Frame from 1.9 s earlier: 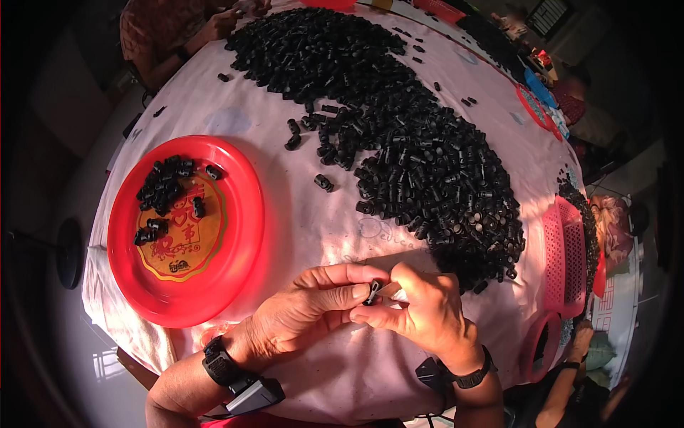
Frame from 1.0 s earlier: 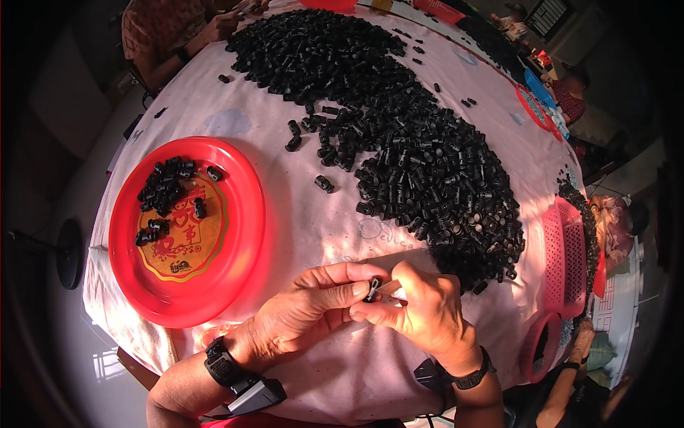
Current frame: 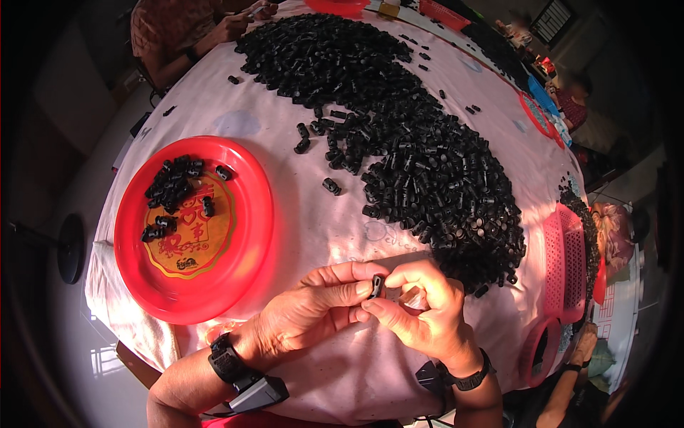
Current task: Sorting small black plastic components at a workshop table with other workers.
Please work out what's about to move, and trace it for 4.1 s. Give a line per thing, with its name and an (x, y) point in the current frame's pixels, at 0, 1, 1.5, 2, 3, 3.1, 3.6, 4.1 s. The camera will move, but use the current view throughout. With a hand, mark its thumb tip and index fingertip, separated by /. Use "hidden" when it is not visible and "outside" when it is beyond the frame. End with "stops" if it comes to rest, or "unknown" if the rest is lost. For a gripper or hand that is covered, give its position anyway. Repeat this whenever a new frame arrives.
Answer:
small trimming knife with white handle: (410, 295) (464, 253) (460, 249) (451, 242) (429, 283) (432, 283) (434, 282) (423, 293)
small black plastic component: (376, 287) (294, 234) hidden hidden (384, 279) (386, 281) (388, 286) (384, 287)
left hand: (364, 283)/(384, 272) (262, 229)/(291, 212) (202, 398)/(307, 354) (440, 341)/(441, 329) (373, 268)/(384, 272) (369, 271)/(381, 275) (373, 284)/(385, 277) (369, 281)/(389, 276)
right hand: (370, 307)/(387, 281) (445, 235)/(444, 233) (442, 251)/(448, 243) (440, 244)/(449, 230) (396, 286)/(398, 272) (398, 287)/(397, 272) (399, 286)/(393, 268) (382, 304)/(403, 292)

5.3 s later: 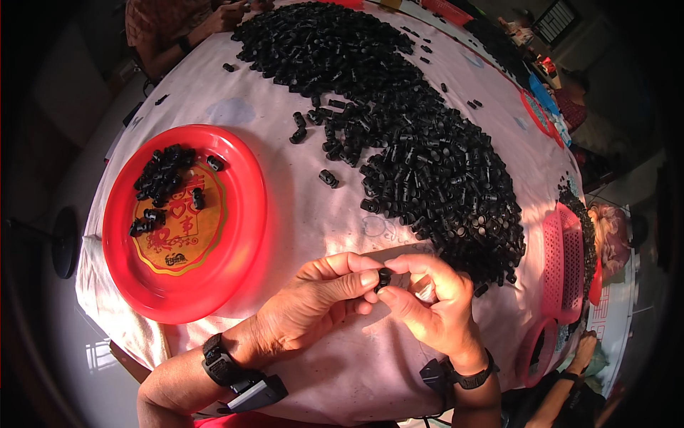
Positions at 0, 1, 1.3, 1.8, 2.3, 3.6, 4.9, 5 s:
small trimming knife with white handle: (423, 290) (405, 291) (401, 288) (402, 291) (399, 291) (417, 298) (401, 293) (400, 293)
small black plastic component: (383, 279) (379, 281) (379, 286) (380, 288) stops
left hand: (369, 274)/(384, 270) (367, 278)/(386, 268) (369, 278)/(392, 271) (370, 280)/(393, 275) (370, 281)/(390, 276) (368, 281)/(384, 277) (374, 282)/(396, 276) (373, 282)/(395, 276)
right hand: (386, 294)/(395, 265) (362, 310)/(394, 286) (363, 304)/(388, 281) (362, 307)/(397, 284) (361, 310)/(398, 293) (387, 302)/(389, 275) (362, 314)/(397, 288) (361, 314)/(397, 287)

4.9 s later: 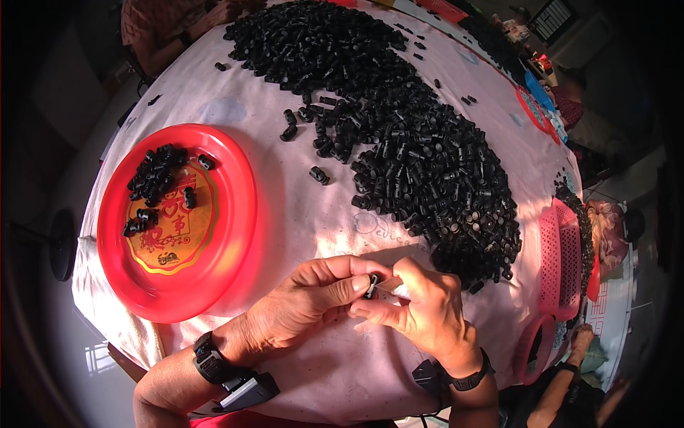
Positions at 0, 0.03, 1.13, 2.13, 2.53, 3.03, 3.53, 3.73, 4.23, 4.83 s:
small trimming knife with white handle: (394, 287) (393, 287) (394, 282) (389, 283) (393, 282) (428, 259) (432, 238) (423, 245) (402, 282) (424, 276)
small black plastic component: (371, 286) (371, 286) (372, 281) (372, 279) (372, 279) (344, 255) hidden hidden hidden hidden
small black plastic component: hidden hidden hidden hidden hidden hidden hidden (403, 233) (376, 275) (378, 279)
left hand: (366, 276)/(389, 270) (365, 276)/(388, 270) (365, 273)/(386, 269) (365, 272)/(386, 267) (365, 271)/(385, 265) (327, 248)/(344, 244) (134, 218)/(175, 207) (303, 257)/(325, 246) (377, 270)/(378, 269) (365, 269)/(377, 266)
right hand: (355, 309)/(390, 282) (354, 308)/(390, 281) (354, 301)/(391, 282) (354, 300)/(388, 281) (355, 297)/(391, 283) (394, 266)/(416, 263) (419, 242)/(429, 219) (413, 246)/(419, 221) (381, 287)/(383, 264) (389, 276)/(385, 264)

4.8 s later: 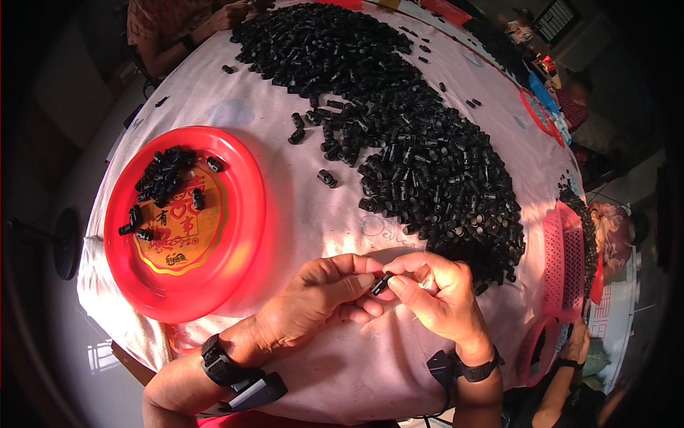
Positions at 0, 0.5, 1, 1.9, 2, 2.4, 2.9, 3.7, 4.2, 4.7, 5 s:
small trimming knife with white handle: (426, 280) (426, 282) (402, 287) (398, 288) (399, 288) (397, 288) (391, 294) (394, 290) (398, 288) (398, 288) (407, 291)
right hand: (393, 281)/(389, 269) (392, 291)/(388, 272) (363, 312)/(396, 287) (365, 304)/(400, 288) (365, 304)/(400, 289) (364, 305)/(400, 291) (361, 306)/(396, 292) (361, 306)/(401, 293) (363, 304)/(402, 291) (362, 304)/(399, 289) (368, 302)/(392, 284)

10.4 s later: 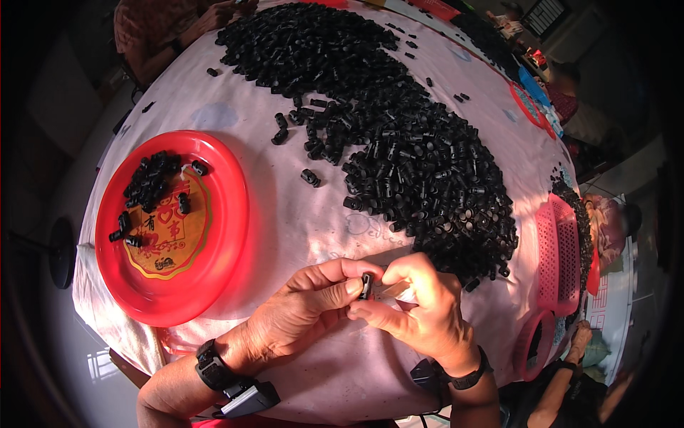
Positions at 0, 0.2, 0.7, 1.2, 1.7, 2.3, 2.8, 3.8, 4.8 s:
small trimming knife with white handle: (401, 291) (414, 289) (411, 291) (412, 301) (405, 311) (415, 313) (393, 273) (411, 303) (417, 283)
small black plastic component: hidden hidden hidden hidden hidden hidden (363, 269) (364, 277) (370, 292)
left hand: (356, 281)/(376, 271) (356, 284)/(376, 274) (352, 279)/(372, 273) (350, 275)/(367, 268) (353, 277)/(369, 274) (351, 272)/(369, 269) (125, 217)/(169, 196) (350, 272)/(369, 269) (353, 286)/(371, 281)
right hand: (357, 302)/(383, 284) (373, 286)/(382, 277) (378, 291)/(373, 270) (367, 294)/(375, 274) (360, 301)/(372, 278) (371, 293)/(389, 288) (371, 277)/(378, 261) (368, 296)/(378, 275) (382, 284)/(375, 272)

